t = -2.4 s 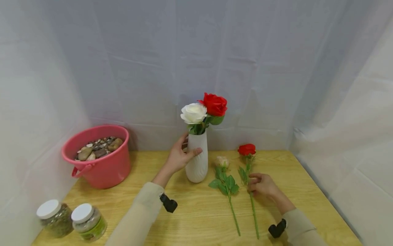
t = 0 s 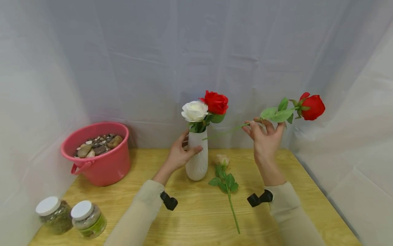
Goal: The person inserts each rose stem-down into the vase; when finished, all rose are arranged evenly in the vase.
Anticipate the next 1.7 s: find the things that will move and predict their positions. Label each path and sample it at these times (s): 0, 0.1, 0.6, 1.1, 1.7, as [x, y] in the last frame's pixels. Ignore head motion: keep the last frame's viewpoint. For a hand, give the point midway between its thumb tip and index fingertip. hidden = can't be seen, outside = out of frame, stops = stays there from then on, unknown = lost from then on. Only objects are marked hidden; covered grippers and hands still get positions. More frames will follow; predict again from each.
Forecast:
red rose: [312, 107] [316, 106] [311, 96] [305, 83] hidden
right hand: [257, 115] [258, 112] [252, 107] [244, 104] unknown

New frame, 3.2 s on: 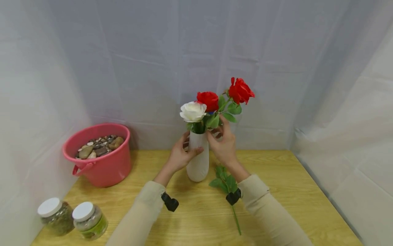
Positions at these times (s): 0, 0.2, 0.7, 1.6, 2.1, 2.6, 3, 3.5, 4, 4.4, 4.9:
red rose: [241, 92] [236, 91] [228, 92] [223, 102] stops
right hand: [205, 123] [205, 123] [203, 123] [200, 128] [208, 127] [225, 139] [228, 156] [224, 172] [222, 179] stops

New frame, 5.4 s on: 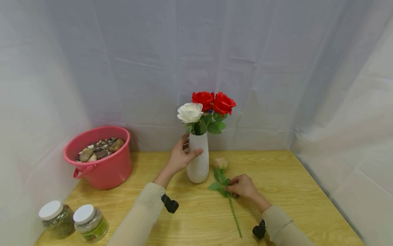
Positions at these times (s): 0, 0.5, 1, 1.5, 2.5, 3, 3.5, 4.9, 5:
peach rose: [220, 164] [224, 164] [229, 148] [233, 132] [243, 110] [265, 103] [289, 103] [239, 95] [236, 97]
right hand: [221, 185] [223, 186] [227, 173] [228, 158] [225, 140] [229, 126] [239, 114] [203, 119] [202, 120]

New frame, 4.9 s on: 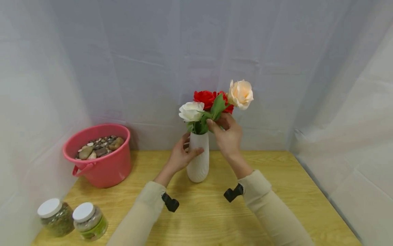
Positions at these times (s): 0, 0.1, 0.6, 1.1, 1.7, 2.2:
peach rose: [241, 94] [238, 97] [226, 102] [226, 103] [229, 101] hidden
right hand: [204, 118] [203, 119] [199, 126] [199, 126] [200, 118] unknown

